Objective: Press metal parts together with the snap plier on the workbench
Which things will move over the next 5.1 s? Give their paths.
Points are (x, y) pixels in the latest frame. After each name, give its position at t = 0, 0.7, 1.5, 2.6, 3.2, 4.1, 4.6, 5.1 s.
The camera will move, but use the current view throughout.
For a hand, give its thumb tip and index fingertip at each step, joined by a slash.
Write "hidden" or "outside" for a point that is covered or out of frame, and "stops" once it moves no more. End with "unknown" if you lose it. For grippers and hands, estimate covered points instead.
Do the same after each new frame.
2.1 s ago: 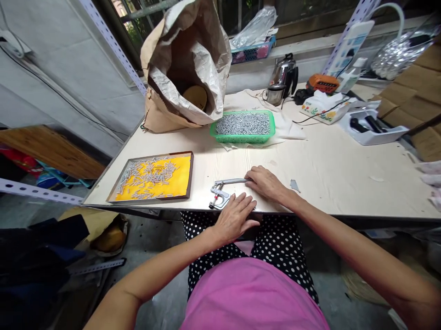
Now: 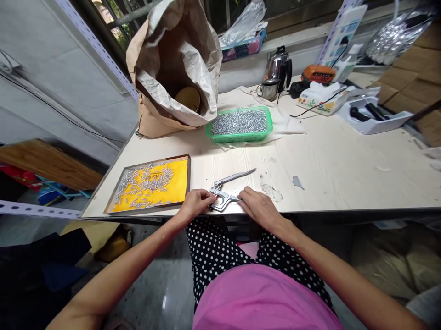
silver snap plier: (228, 191) (228, 193) (226, 196) (236, 190) (234, 179) (230, 185) stops
left hand: (217, 197)/(214, 202) (217, 204)/(213, 207) (218, 204)/(212, 209) (245, 196)/(244, 183) (245, 189)/(244, 179) (197, 191)/(200, 188) (182, 167)/(186, 167) (185, 168)/(186, 170)
right hand: (239, 201)/(240, 202) (240, 203)/(239, 200) (236, 201)/(234, 182) (247, 194)/(247, 184) (247, 183)/(245, 172) (211, 193)/(214, 196) (229, 115)/(228, 110) (232, 192)/(231, 191)

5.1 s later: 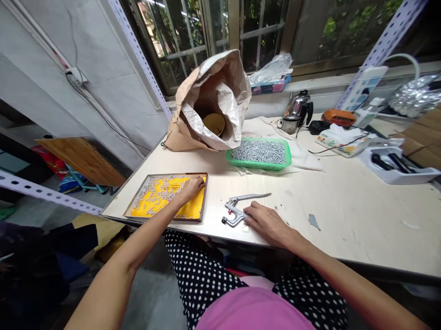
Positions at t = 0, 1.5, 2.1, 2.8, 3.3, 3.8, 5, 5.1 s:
silver snap plier: (242, 209) (245, 212) (246, 216) (246, 218) (251, 215) (256, 219) (249, 204) (249, 205)
left hand: (204, 184)/(204, 186) (242, 223)/(235, 226) (242, 228)/(235, 231) (239, 227)/(233, 232) (260, 225)/(259, 212) (264, 223)/(259, 220) (235, 209)/(232, 209) (235, 208)/(233, 209)
right hand: (247, 218)/(246, 216) (258, 219)/(256, 221) (259, 230)/(252, 198) (259, 224)/(253, 205) (258, 225)/(255, 199) (264, 224)/(269, 220) (279, 228)/(289, 212) (280, 228)/(289, 212)

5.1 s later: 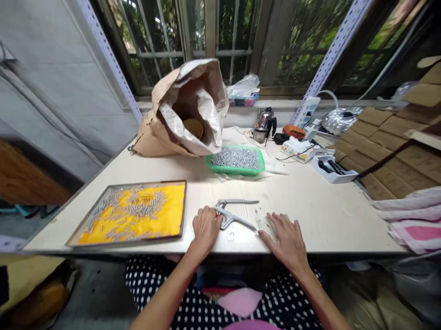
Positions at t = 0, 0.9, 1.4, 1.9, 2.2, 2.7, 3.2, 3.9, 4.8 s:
silver snap plier: (232, 213) (236, 217) (236, 220) (236, 220) (236, 220) (236, 220) (236, 217) (234, 217) (236, 221)
left hand: (219, 217)/(216, 218) (220, 227)/(219, 235) (229, 154)/(225, 153) (157, 201)/(159, 206) (164, 196)/(165, 199) (164, 201)/(165, 201) (180, 202)/(180, 204) (225, 224)/(222, 230) (229, 235)/(225, 242)
right hand: (263, 232)/(268, 216) (258, 232)/(253, 223) (262, 226)/(257, 227) (260, 231)/(257, 226) (260, 232)/(257, 226) (258, 229)/(257, 226) (248, 224)/(245, 221) (245, 222)/(245, 223) (247, 219)/(245, 218)

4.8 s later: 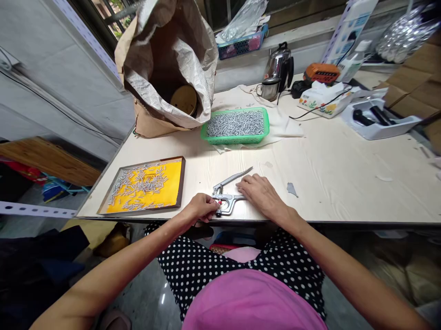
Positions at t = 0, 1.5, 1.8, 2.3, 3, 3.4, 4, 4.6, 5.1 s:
silver snap plier: (229, 192) (235, 196) (235, 197) (239, 194) (239, 196) (239, 195) (230, 191) (227, 190) (225, 191)
left hand: (221, 205)/(216, 212) (227, 208)/(219, 214) (228, 207)/(219, 215) (245, 206)/(244, 189) (255, 199)/(248, 199) (254, 203)/(248, 197) (156, 189)/(159, 191) (218, 197)/(213, 200) (211, 196)/(208, 196)
right hand: (240, 190)/(239, 189) (246, 207)/(240, 179) (246, 203)/(238, 182) (246, 202)/(237, 180) (251, 199)/(256, 198) (252, 200)/(254, 196) (236, 197)/(233, 192) (230, 194)/(233, 193) (234, 195)/(229, 194)

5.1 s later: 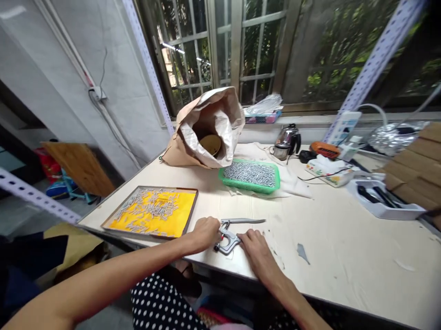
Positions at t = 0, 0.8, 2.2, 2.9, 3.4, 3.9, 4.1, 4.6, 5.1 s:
left hand: (220, 235)/(216, 235) (172, 206)/(172, 209) (223, 242)/(219, 248) (225, 247)/(217, 251) (227, 250)/(216, 252) (227, 250)/(218, 253) (229, 251)/(218, 253) (235, 244)/(233, 236) (249, 248)/(248, 236)
right hand: (243, 241)/(238, 238) (244, 242)/(239, 238) (243, 242)/(240, 239) (242, 243)/(240, 243) (243, 252)/(241, 220) (247, 255)/(244, 221) (247, 253)/(246, 224) (247, 249)/(248, 234) (251, 249)/(253, 238)

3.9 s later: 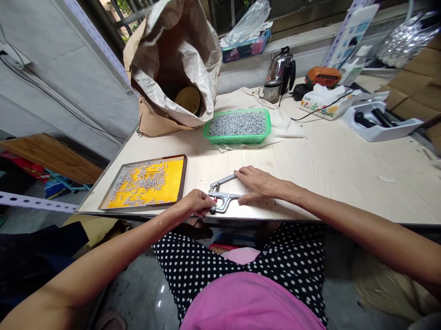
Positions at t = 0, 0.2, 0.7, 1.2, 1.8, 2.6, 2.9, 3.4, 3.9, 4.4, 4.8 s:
left hand: (220, 204)/(212, 208) (222, 204)/(212, 208) (227, 197)/(224, 191) (240, 197)/(239, 188) (237, 202)/(237, 185) (256, 228)/(248, 203) (257, 229)/(248, 201) (182, 188)/(184, 189) (164, 178)/(167, 182) (188, 186)/(189, 186) (200, 191)/(200, 191)
right hand: (240, 203)/(234, 175) (240, 202)/(236, 178) (239, 199)/(239, 186) (243, 198)/(244, 188) (240, 193)/(239, 182) (210, 201)/(208, 202) (200, 200)/(201, 201) (223, 119)/(225, 119) (249, 209)/(243, 205) (256, 208)/(251, 204) (255, 214)/(251, 211)

